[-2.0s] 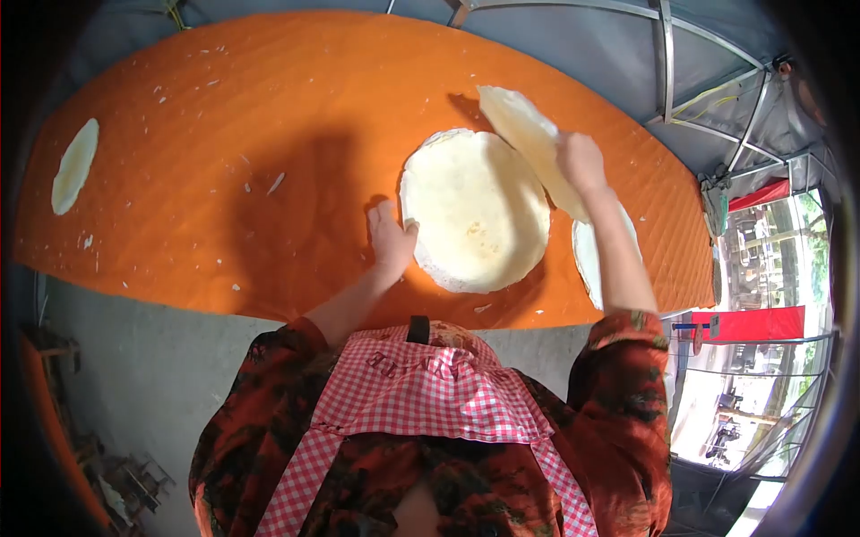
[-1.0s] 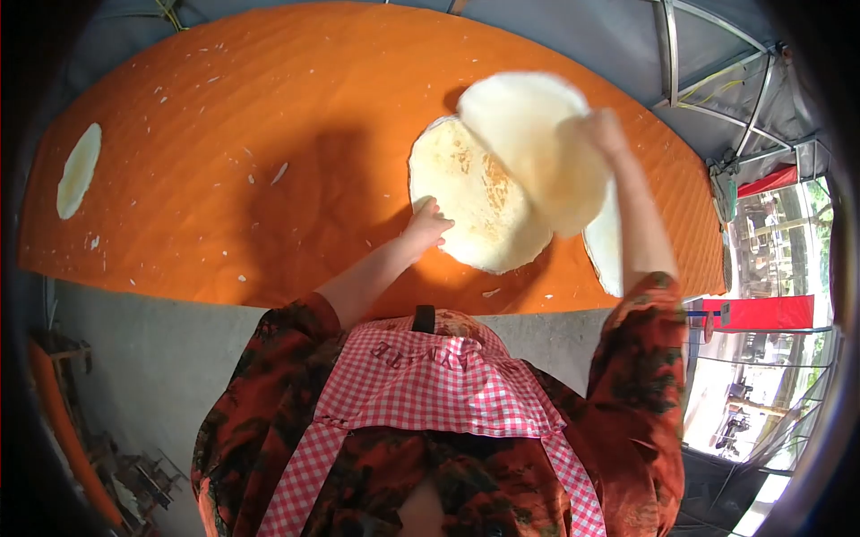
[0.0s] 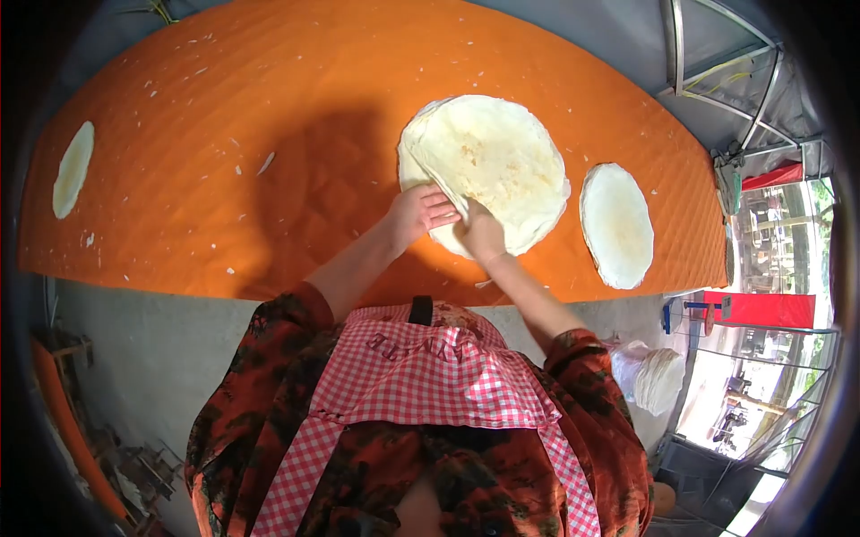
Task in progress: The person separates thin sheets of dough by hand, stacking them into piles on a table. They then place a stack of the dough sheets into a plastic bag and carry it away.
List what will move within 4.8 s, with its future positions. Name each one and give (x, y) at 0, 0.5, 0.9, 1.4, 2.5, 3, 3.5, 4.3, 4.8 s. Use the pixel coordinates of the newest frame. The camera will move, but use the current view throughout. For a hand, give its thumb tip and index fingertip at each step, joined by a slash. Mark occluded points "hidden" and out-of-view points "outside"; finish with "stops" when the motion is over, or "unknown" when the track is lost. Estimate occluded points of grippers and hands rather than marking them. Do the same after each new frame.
stack of thin round dough sheets: (489, 164) (511, 121) (484, 160) (504, 148) (488, 167) (525, 137) (491, 160) stops
left hand: (435, 189)/(444, 193) (408, 183)/(391, 174) (420, 186)/(417, 189) (431, 187)/(427, 181) (425, 188)/(435, 190) (441, 197)/(430, 189) (442, 204)/(435, 194) (425, 199)/(432, 197) (420, 196)/(434, 195)
right hand: (458, 223)/(469, 199) (503, 175)/(497, 166) (468, 200)/(468, 193) (527, 143)/(533, 145) (447, 220)/(458, 197) (553, 124)/(562, 127) (470, 198)/(475, 185) (462, 213)/(462, 202) (472, 209)/(473, 204)

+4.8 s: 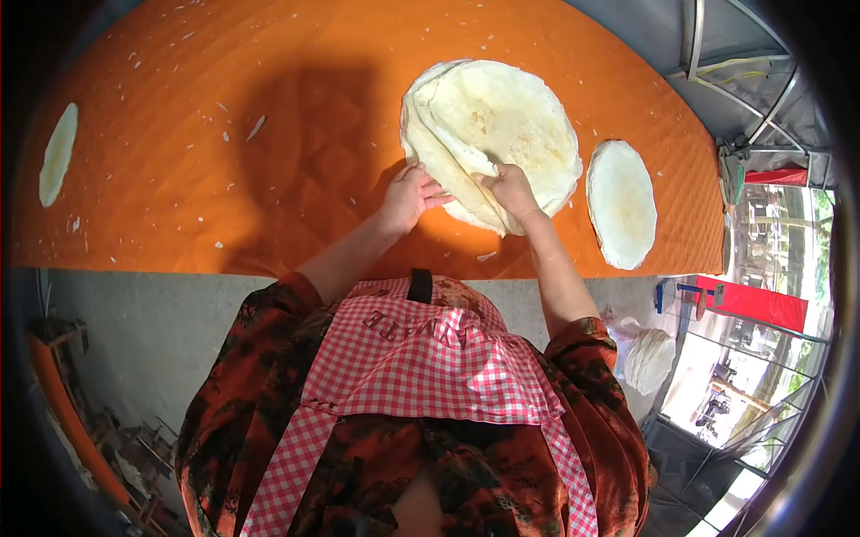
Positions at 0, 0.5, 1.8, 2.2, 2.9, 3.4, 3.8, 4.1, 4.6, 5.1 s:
stack of thin round dough sheets: (497, 134) (498, 137) (588, 72) (504, 130) (558, 85) (526, 109) (651, 46) (609, 43) (521, 124) (507, 138)
left hand: (424, 163)/(438, 162) (445, 177)/(449, 158) (436, 174)/(434, 163) (435, 174)/(437, 165) (422, 161)/(405, 144) (470, 175)/(482, 164) (451, 174)/(455, 166) (446, 170)/(428, 144) (435, 160)/(431, 159) (464, 169)/(444, 146)
right hand: (478, 179)/(479, 173) (472, 181)/(471, 174) (616, 71)/(611, 69) (465, 175)/(466, 164) (598, 93)/(591, 84) (549, 123)/(550, 115) (689, 33)/(683, 27) (621, 107)/(613, 104) (515, 175)/(513, 163) (489, 206)/(491, 187)

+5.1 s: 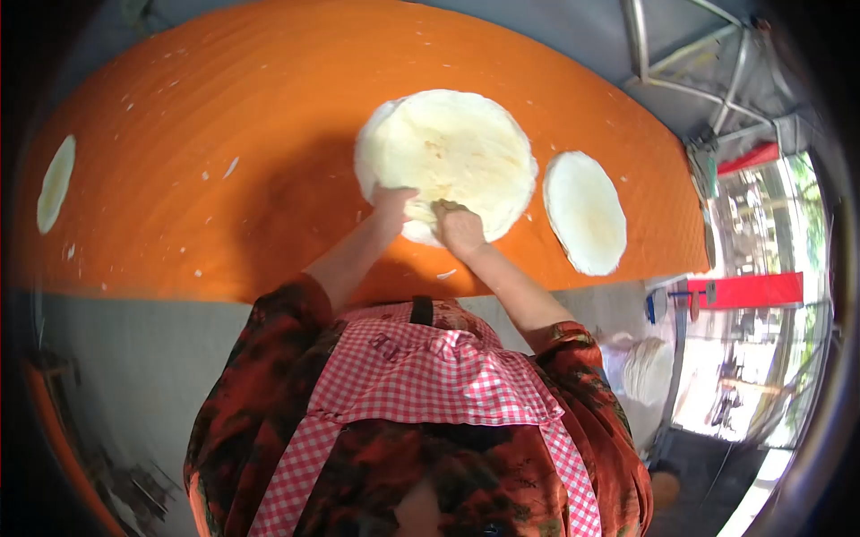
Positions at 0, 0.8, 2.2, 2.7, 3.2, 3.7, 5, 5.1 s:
stack of thin round dough sheets: (451, 158) (445, 171) (435, 176) (436, 166) (454, 121) (449, 179) (468, 184) (468, 186)
left hand: (416, 193)/(398, 176) (403, 185)/(392, 174) (390, 188)/(387, 176) (402, 196)/(402, 186) (367, 116)/(369, 115) (402, 176)/(385, 169) (418, 169)/(401, 169) (411, 167)/(401, 169)
right hand: (441, 223)/(440, 205) (495, 190)/(507, 196) (499, 184)/(495, 188) (459, 256)/(451, 193) (500, 111)/(492, 89) (529, 163)/(515, 173) (526, 207)/(518, 211) (530, 208)/(521, 212)

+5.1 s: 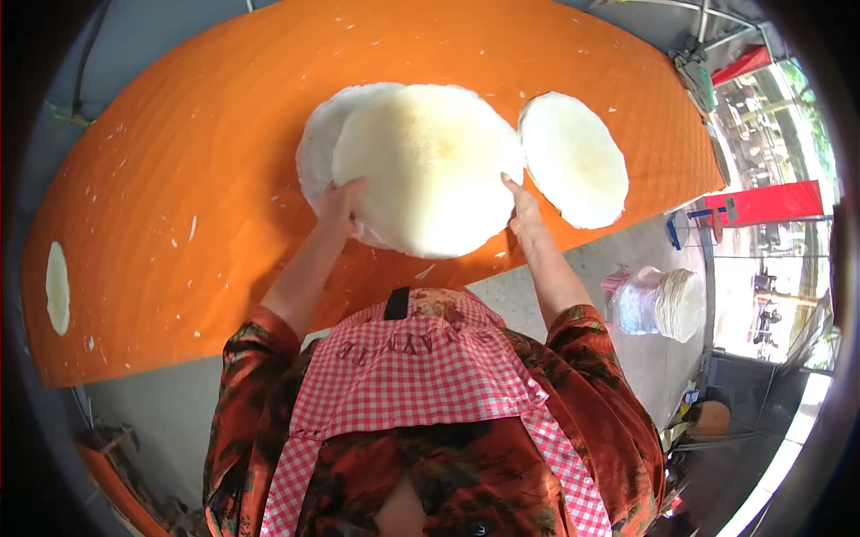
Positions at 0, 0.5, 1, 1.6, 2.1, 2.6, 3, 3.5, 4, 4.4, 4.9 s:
stack of thin round dough sheets: (427, 169) (461, 155) (596, 155) (588, 161) (575, 159) stops
browned round dough sheets: (320, 145) (320, 145) (320, 145) (320, 145) (320, 145) (320, 145) (320, 145) (320, 145) (320, 145) (391, 158) (392, 155)
left hand: (355, 172)/(351, 174) (383, 161)/(381, 153) (567, 150)/(551, 139) (557, 172)/(540, 177) (581, 180)/(567, 152) (588, 214)/(588, 180) (537, 152)/(512, 137) (550, 161)/(544, 131) (499, 162)/(484, 137) (315, 200)/(295, 207) (303, 169)/(316, 169)
right hand: (502, 176)/(496, 180) (523, 164)/(530, 143) (635, 172)/(634, 161) (634, 162)/(635, 163) (634, 155)/(645, 146) (608, 153)/(614, 139) (620, 151)/(620, 147) (594, 198)/(597, 171) (594, 183)/(598, 163) (385, 247)/(378, 208) (395, 237)/(385, 214)

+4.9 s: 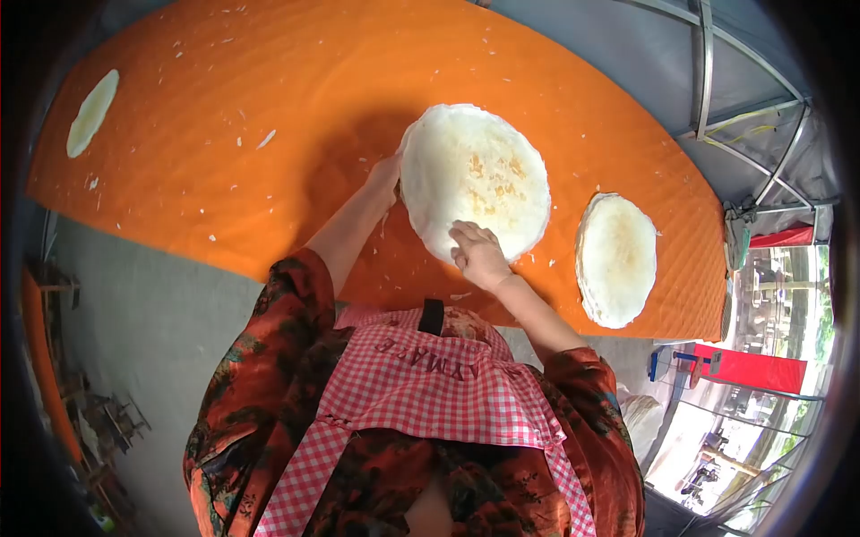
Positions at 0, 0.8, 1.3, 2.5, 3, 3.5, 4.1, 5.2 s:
browned round dough sheets: (474, 183) (505, 185) (464, 188) (660, 206) (615, 262) (618, 255) stops
left hand: (409, 151)/(419, 157) (382, 202)/(381, 198) (389, 206)/(390, 199) (620, 179)/(622, 179) (594, 239)/(587, 234) (596, 248)/(596, 221) (595, 313)/(600, 298) (129, 225)/(116, 215)
right hand: (455, 253)/(456, 229) (606, 159)/(609, 167) (441, 187)/(441, 186) (724, 247)/(722, 235) (638, 301)/(635, 301) (664, 271)/(678, 264) (629, 236)/(641, 224) (394, 211)/(403, 199)

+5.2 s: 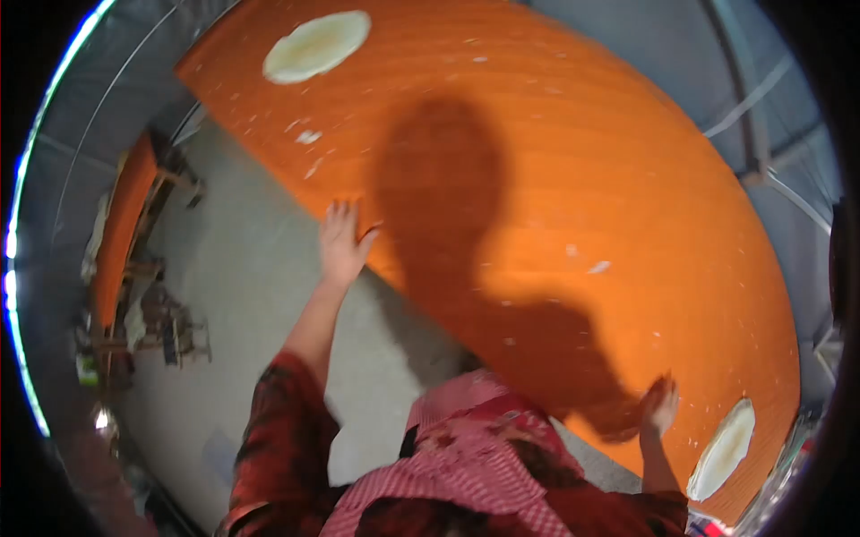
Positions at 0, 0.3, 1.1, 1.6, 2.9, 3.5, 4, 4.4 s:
thin pile of pale dough sheets: (317, 46) (317, 46) (313, 53) (321, 57) (297, 31) (308, 48) (317, 52) (316, 52)
left hand: (379, 244)/(361, 219) (352, 224)/(344, 207) (291, 145)/(287, 140) (293, 148)/(293, 135) (265, 29)/(270, 26) (271, 63)/(269, 63) stops
right hand: (648, 385)/(657, 377) (392, 162)/(391, 163) (325, 60)/(329, 65) (340, 67)/(348, 68) (313, 23)/(320, 21) (325, 65)/(336, 66) (351, 61)/(361, 66) (352, 62)/(362, 61)

